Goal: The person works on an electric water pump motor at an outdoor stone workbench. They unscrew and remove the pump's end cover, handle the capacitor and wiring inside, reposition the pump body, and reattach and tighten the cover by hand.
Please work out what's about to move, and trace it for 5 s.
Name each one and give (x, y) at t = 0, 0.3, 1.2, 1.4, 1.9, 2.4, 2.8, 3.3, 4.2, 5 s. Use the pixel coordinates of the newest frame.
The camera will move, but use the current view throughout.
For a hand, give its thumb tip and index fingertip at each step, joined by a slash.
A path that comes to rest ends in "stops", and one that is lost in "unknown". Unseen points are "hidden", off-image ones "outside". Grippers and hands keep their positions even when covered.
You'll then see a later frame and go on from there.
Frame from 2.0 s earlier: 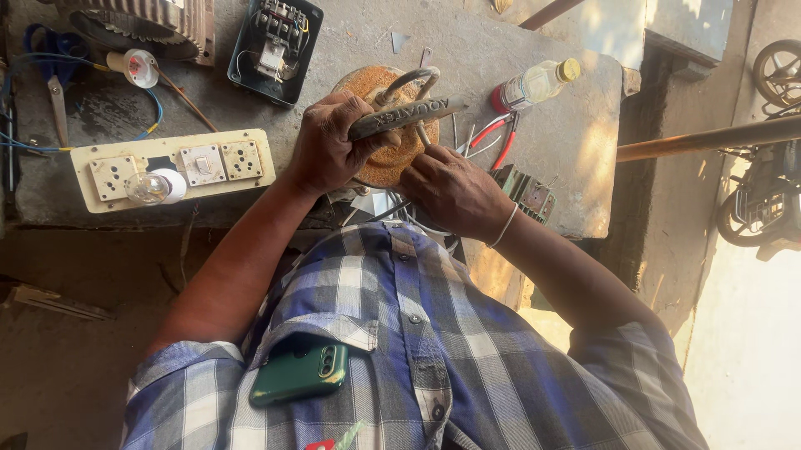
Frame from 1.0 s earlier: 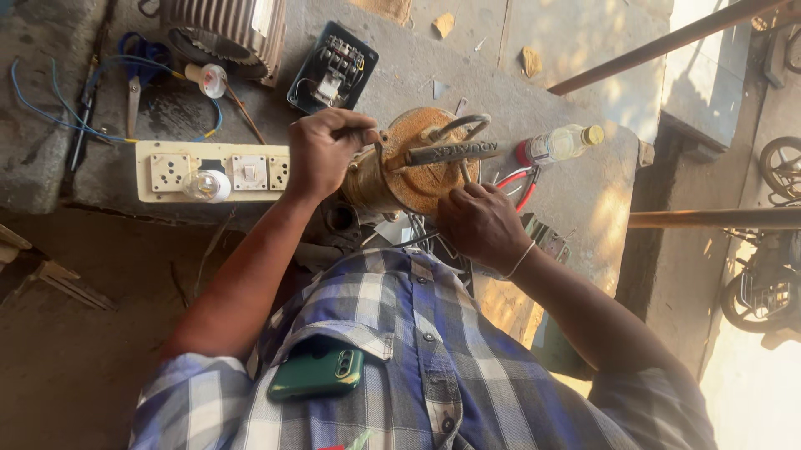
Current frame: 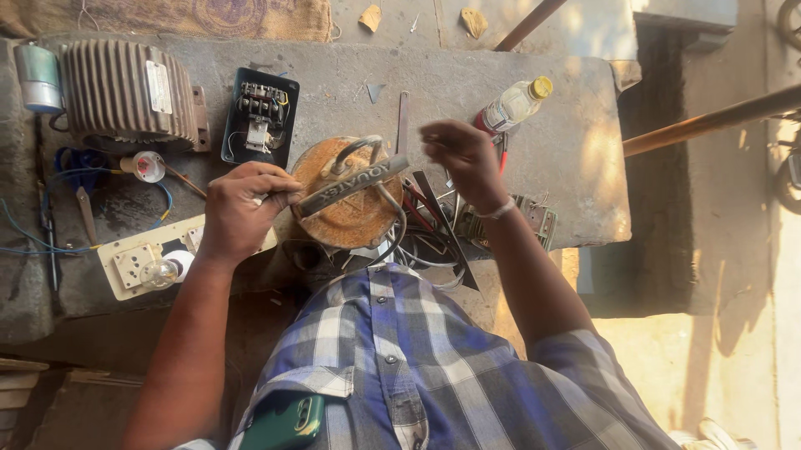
left hand: (298, 194)/(296, 182) (304, 185)/(293, 175) (300, 187)/(289, 175) (306, 192)/(293, 179) (320, 191)/(311, 177) (307, 184)/(299, 171) (308, 178)/(310, 161) (341, 159)/(331, 155) (343, 156)/(335, 135) (348, 144)/(345, 134)
right hand: (427, 150)/(423, 136) (401, 132)/(399, 116) (400, 131)/(399, 123) (402, 140)/(396, 128) (397, 148)/(401, 137) (406, 145)/(397, 129) (398, 135)/(393, 125) (410, 137)/(406, 130) (419, 130)/(409, 119) (426, 126)/(412, 109)

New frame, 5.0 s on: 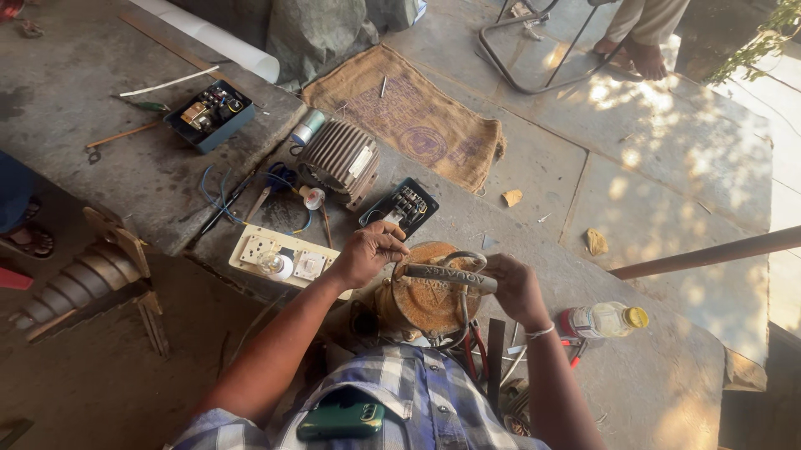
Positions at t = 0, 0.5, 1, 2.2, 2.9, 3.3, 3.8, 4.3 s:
left hand: (414, 254)/(417, 247) (412, 257)/(409, 250) (413, 259)/(416, 250) (418, 267)/(414, 255) (415, 268)/(415, 259) (390, 274)/(391, 266) (393, 271)/(393, 261) (390, 273)/(396, 260)
right hand: (478, 280)/(475, 263) (482, 282)/(485, 270) (482, 286)/(482, 271) (480, 283)/(479, 266) (491, 293)/(491, 279) (418, 359)/(425, 346) (421, 350)/(428, 343) (418, 338)/(422, 333)

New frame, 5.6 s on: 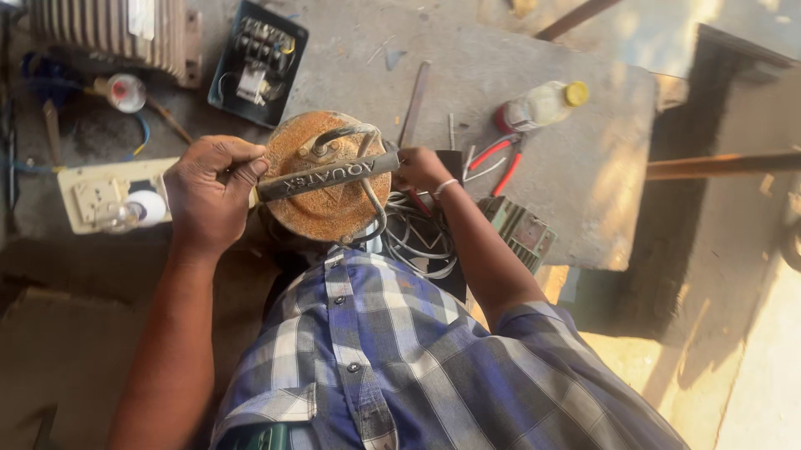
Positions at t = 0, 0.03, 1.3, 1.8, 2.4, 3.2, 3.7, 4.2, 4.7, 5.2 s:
steel spanner: hidden hidden (435, 27) (411, 16) (382, 3) (405, 5) (419, 6) outside outside outside
left hand: (265, 159)/(257, 151) (266, 158)/(258, 151) (290, 139)/(282, 128) (292, 133)/(284, 127) (289, 134)/(280, 125) (285, 129)/(273, 120) (274, 119)/(260, 115) (271, 117)/(255, 112) (271, 117)/(257, 113) (272, 123)/(257, 119)
right hand: (384, 165)/(383, 161) (379, 169)/(382, 163) (406, 100)/(403, 92) (415, 100)/(420, 102) (409, 95)/(392, 84) (410, 89)/(393, 79) (405, 73)/(406, 69) (410, 81)/(403, 79) (407, 79)/(400, 68) (401, 89)/(386, 77)

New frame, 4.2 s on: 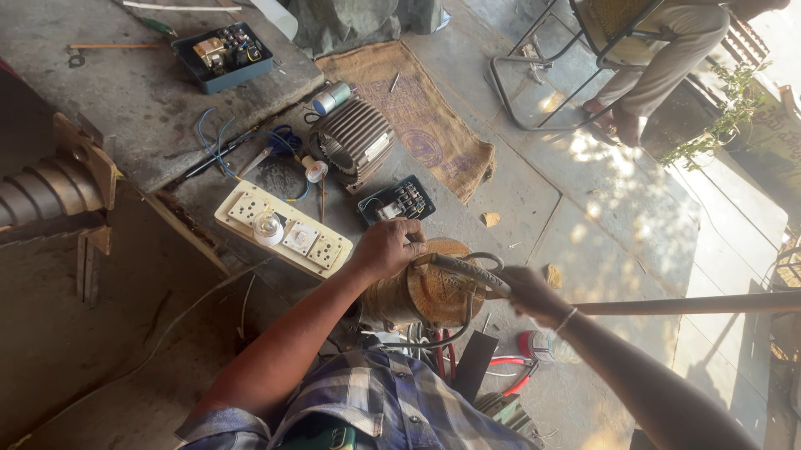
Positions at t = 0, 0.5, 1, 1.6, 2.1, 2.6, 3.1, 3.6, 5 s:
steel spanner: (516, 241) (513, 235) (522, 235) (526, 339) (508, 234) (533, 365) (477, 331) (433, 384) (464, 370)
left hand: (432, 245)/(423, 238) (430, 245)/(422, 239) (430, 248)/(421, 241) (429, 250)/(419, 243) (423, 253)/(415, 245) (414, 263)/(406, 256) (321, 269)/(329, 259) (218, 276)/(225, 273) (157, 285)/(162, 286)
right hand: (493, 277)/(486, 274) (493, 275)/(489, 267) (491, 276)/(484, 266) (487, 280)/(481, 278) (487, 281)/(477, 276) (492, 350)/(494, 353) (415, 333)/(419, 330) (422, 332)/(421, 337) (435, 335)/(442, 336)

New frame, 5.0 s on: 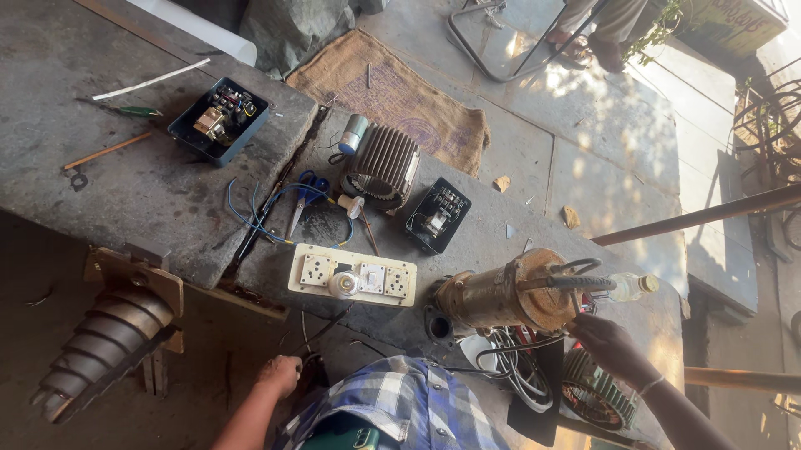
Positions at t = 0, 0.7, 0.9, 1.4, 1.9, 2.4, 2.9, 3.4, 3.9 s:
steel spanner: (601, 346) (564, 397) (594, 365) (610, 317) hidden hidden hidden hidden hidden
left hand: (310, 368)/(311, 366) (302, 378)/(303, 378) (298, 381)/(300, 382) (297, 385)/(298, 384) (276, 386)/(276, 385) (271, 396)/(275, 392) (271, 391)/(272, 389) (307, 394)/(306, 388) (477, 332)/(468, 327)
right hand: (565, 326)/(563, 322) (558, 321)/(551, 331) (571, 318)/(564, 323) (560, 325)/(555, 319) (571, 310)/(564, 312) (551, 293)/(546, 294) (562, 297)/(556, 295) (567, 329)/(567, 330) (575, 333)/(581, 339)

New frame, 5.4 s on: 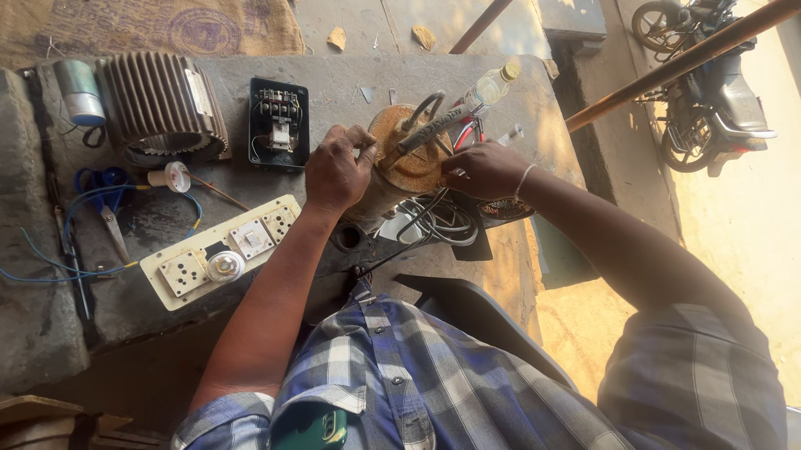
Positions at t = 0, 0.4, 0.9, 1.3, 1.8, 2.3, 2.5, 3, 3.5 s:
steel spanner: (486, 150) (488, 180) (485, 185) (489, 172) (488, 127) (476, 227) (498, 172) (488, 132) (496, 172)
right hand: (434, 180)/(435, 180) (439, 178)/(445, 187) (434, 176)/(439, 186) (438, 174)/(437, 175) (439, 178)/(441, 173) (446, 158)/(446, 187) (439, 170)/(443, 168) (441, 175)/(442, 171) (442, 167)/(443, 167)

